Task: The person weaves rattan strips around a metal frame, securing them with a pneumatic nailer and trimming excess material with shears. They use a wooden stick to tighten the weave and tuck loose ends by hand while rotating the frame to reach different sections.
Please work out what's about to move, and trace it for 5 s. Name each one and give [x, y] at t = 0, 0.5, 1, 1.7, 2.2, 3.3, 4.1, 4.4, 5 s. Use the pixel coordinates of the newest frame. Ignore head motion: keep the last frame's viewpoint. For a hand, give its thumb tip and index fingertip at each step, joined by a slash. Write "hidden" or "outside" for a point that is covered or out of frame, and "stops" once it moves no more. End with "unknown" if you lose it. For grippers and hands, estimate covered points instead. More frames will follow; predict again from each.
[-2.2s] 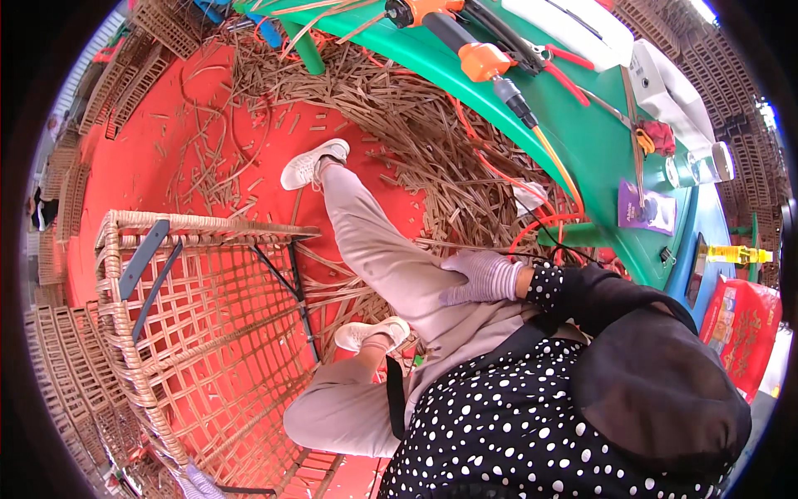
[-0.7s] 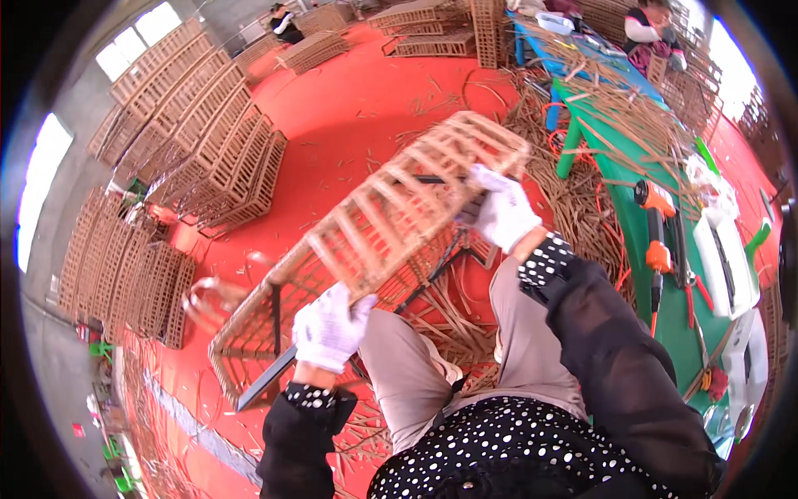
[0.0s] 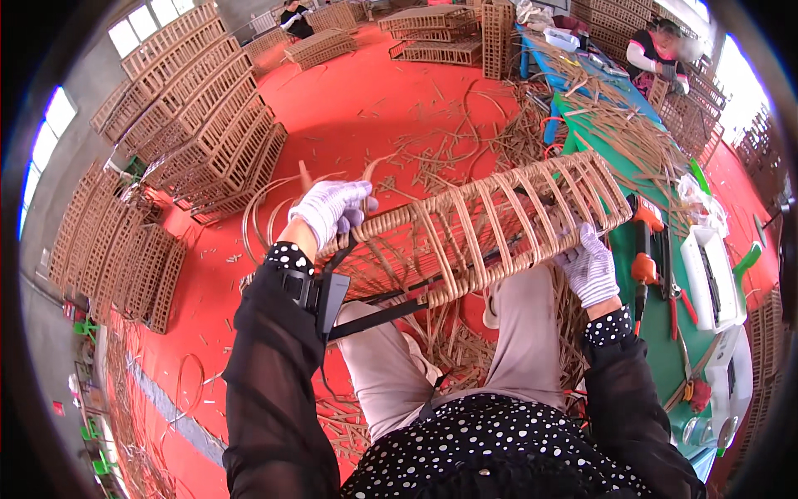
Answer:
woven rattan basket on a metal frame: [468, 237] [444, 225] [437, 217] [434, 224] [429, 229] [432, 236] [429, 247] stops
left hand: [364, 176]/[365, 185] [382, 235]/[384, 219] [357, 203]/[356, 191] [374, 243]/[370, 248] [402, 281]/[417, 266] [387, 297]/[390, 281] [384, 308]/[395, 297] [383, 331]/[381, 306] [394, 321]/[388, 304]
right hand: [585, 225]/[574, 220] [545, 218]/[516, 254] [392, 309]/[391, 326] [399, 315]/[396, 325] [398, 273]/[391, 264] [397, 301]/[395, 294] [381, 288]/[378, 272] [414, 327]/[407, 293] [414, 316]/[401, 293]

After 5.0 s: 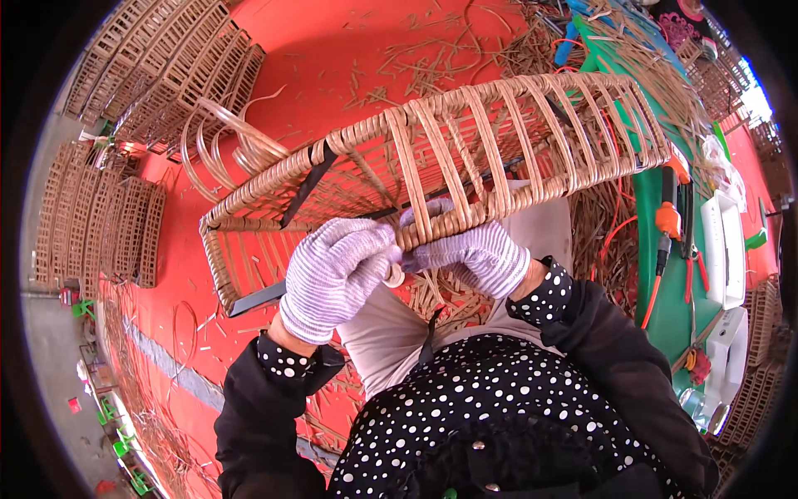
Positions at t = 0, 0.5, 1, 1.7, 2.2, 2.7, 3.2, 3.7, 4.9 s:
woven rattan basket on a metal frame: [436, 170] [434, 173] [488, 167] [459, 175] [385, 187] [361, 192] [357, 197] [357, 192] [481, 150]
orange and black pneumatic nailer: [670, 187] [670, 187] [670, 187] [699, 184] [702, 135] [622, 227] [598, 234] [563, 211] [677, 211]
left hand: [392, 260]/[384, 239] [392, 257]/[384, 226] [382, 265]/[373, 241] [390, 266]/[370, 237] [402, 256]/[390, 240] [410, 264]/[401, 242] [411, 261]/[404, 241] [412, 264]/[408, 239] [377, 239]/[363, 224]
right hand: [420, 254]/[402, 224] [419, 253]/[405, 224] [533, 252]/[514, 252] [690, 183]/[688, 179] [726, 231]/[691, 140] [654, 246]/[584, 148] [616, 280]/[534, 199] [563, 292]/[476, 242] [663, 203]/[676, 204]

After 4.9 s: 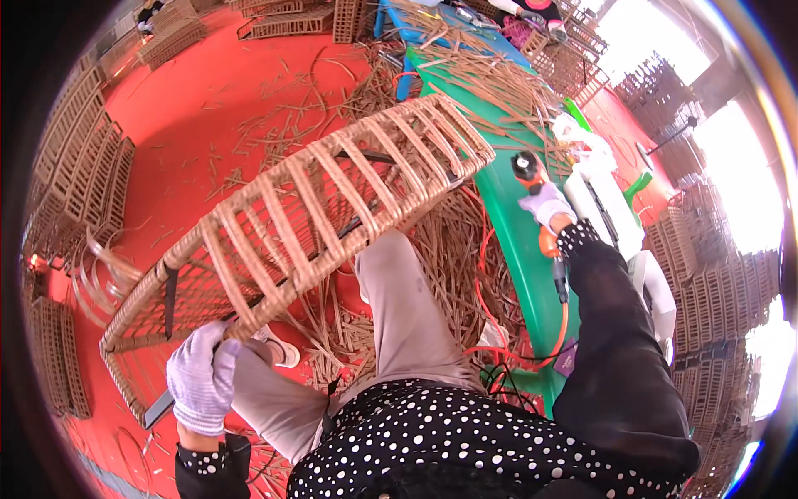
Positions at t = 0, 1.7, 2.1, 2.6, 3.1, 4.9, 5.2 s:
woven rattan basket on a metal frame: [299, 231] [203, 283] [194, 287] [216, 266] [237, 249] [238, 284] [251, 283]
orange and black pneumatic nailer: [539, 200] hidden hidden [499, 200] stops
red-handled shears: hidden [261, 295] [280, 278] [563, 213] hidden [521, 295] [521, 295]
left hand: [233, 342]/[219, 331] [210, 356]/[188, 338] [208, 355]/[183, 335] [137, 271]/[132, 260] [195, 211]/[186, 212] [229, 371]/[229, 351] [223, 334]/[230, 363]
right hand: [518, 200]/[534, 195] [305, 299]/[247, 243] [318, 293]/[265, 240] [541, 224]/[565, 202] [402, 200]/[389, 202] [256, 389]/[267, 402] [231, 354]/[217, 346]

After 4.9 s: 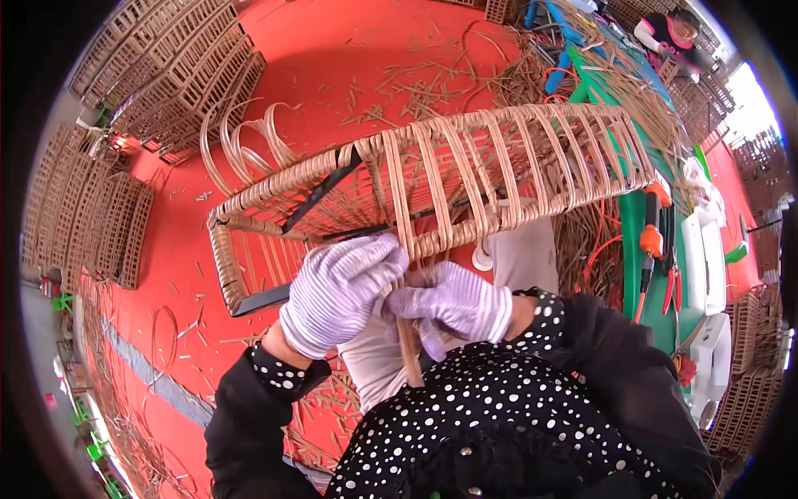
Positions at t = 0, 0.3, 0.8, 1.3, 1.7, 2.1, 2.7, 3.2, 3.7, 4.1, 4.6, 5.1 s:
woven rattan basket on a metal frame: [430, 187] [428, 195] [430, 192] [424, 196] [424, 197] [409, 217] [346, 215] [320, 200] [303, 211] [358, 168] [400, 168] [422, 171]
left hand: [383, 269]/[396, 248] [381, 232]/[368, 266] [368, 226]/[369, 235] [385, 201]/[384, 218] [367, 197]/[374, 210] [399, 334]/[411, 315] [432, 294]/[424, 280] [433, 264]/[422, 253] [374, 274]/[366, 263] [360, 192]/[352, 197] [365, 213]/[354, 206] [375, 262]/[368, 241]
right hand: [402, 297]/[399, 315] [374, 257]/[357, 246] [418, 268]/[412, 265] [388, 203]/[410, 218] [396, 233]/[416, 246] [411, 245]/[412, 214] [403, 267]/[399, 235] [422, 174]/[417, 154] [411, 191]/[395, 153] [396, 219]/[366, 176] [375, 244]/[358, 181] [381, 249]/[354, 201]

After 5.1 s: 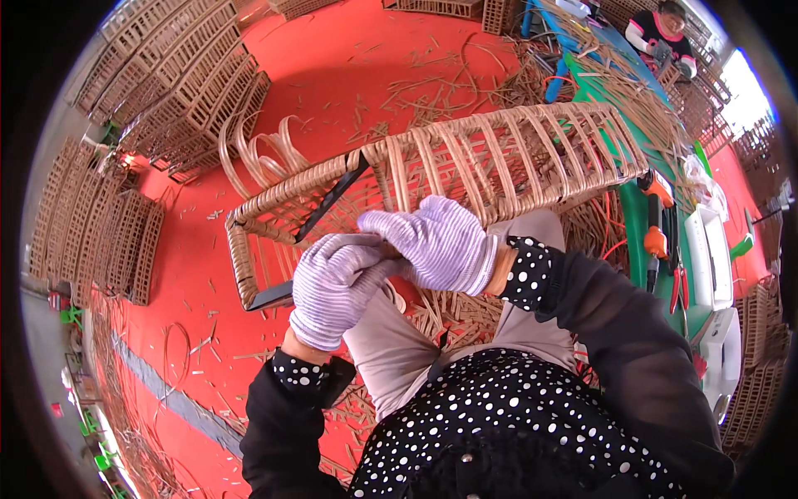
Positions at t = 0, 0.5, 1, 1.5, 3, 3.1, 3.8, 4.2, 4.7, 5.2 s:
woven rattan basket on a metal frame: [430, 187] [473, 182] [447, 212] [408, 228] [346, 237] [348, 236] [473, 188] [483, 176] [462, 177] [390, 185]
orange and black pneumatic nailer: [656, 212] [656, 212] [660, 218] [703, 168] [431, 287] [439, 294] [689, 229] [663, 201] stops
red-handled shears: [680, 282] [680, 282] [680, 282] [680, 282] [680, 282] [680, 282] [680, 282] [680, 282] [692, 311] [393, 232]
left hand: [388, 274]/[381, 255] [369, 279]/[359, 251] [392, 304]/[374, 279] [409, 302]/[390, 281] [419, 303]/[405, 282] [417, 301]/[402, 277] [366, 251]/[359, 268] [327, 232]/[319, 252] [351, 257]/[357, 225] [353, 178]/[368, 226]
right hand: [394, 263]/[367, 217] [570, 195]/[584, 163] [639, 206]/[644, 179] [711, 207]/[703, 188] [513, 340]/[483, 326] [525, 326]/[491, 313] [673, 242]/[679, 224] [672, 230]/[685, 235] [685, 301]/[691, 305] [472, 244]/[446, 177]

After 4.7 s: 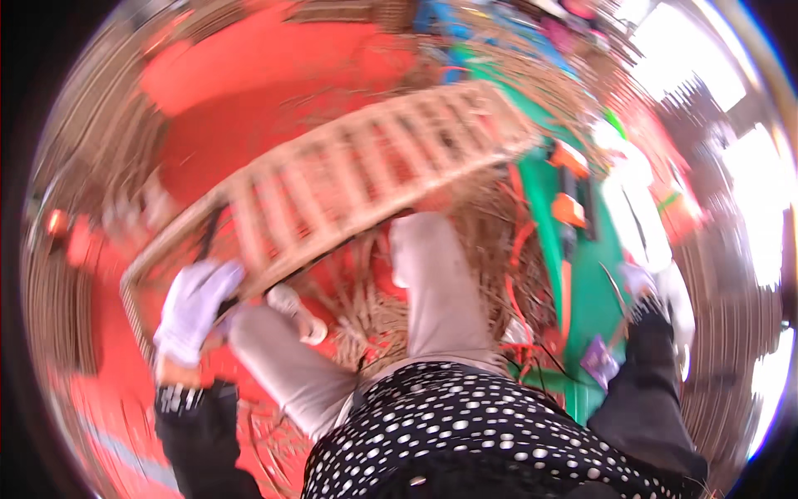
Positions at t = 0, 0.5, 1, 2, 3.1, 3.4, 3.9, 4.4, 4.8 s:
woven rattan basket on a metal frame: [330, 200] [248, 229] [272, 211] [325, 220] [339, 219] [343, 225] [334, 232] [334, 232] [323, 226]
red-handled shears: [623, 277] [262, 277] [391, 152] [611, 246] stops
left hand: [237, 306]/[234, 273] [209, 232]/[242, 273] [192, 237]/[193, 229] [176, 243]/[169, 243] [235, 241]/[227, 236] [254, 232]/[253, 212] [264, 266]/[258, 230] [252, 252]/[249, 222] [283, 283]/[278, 299]
right hand: [614, 267]/[622, 269] [344, 272]/[300, 209] [433, 179]/[433, 122] [427, 230]/[406, 194] [424, 184]/[422, 147] [435, 222]/[421, 186] [341, 354]/[347, 385] [357, 365]/[359, 382] [281, 277]/[270, 270]

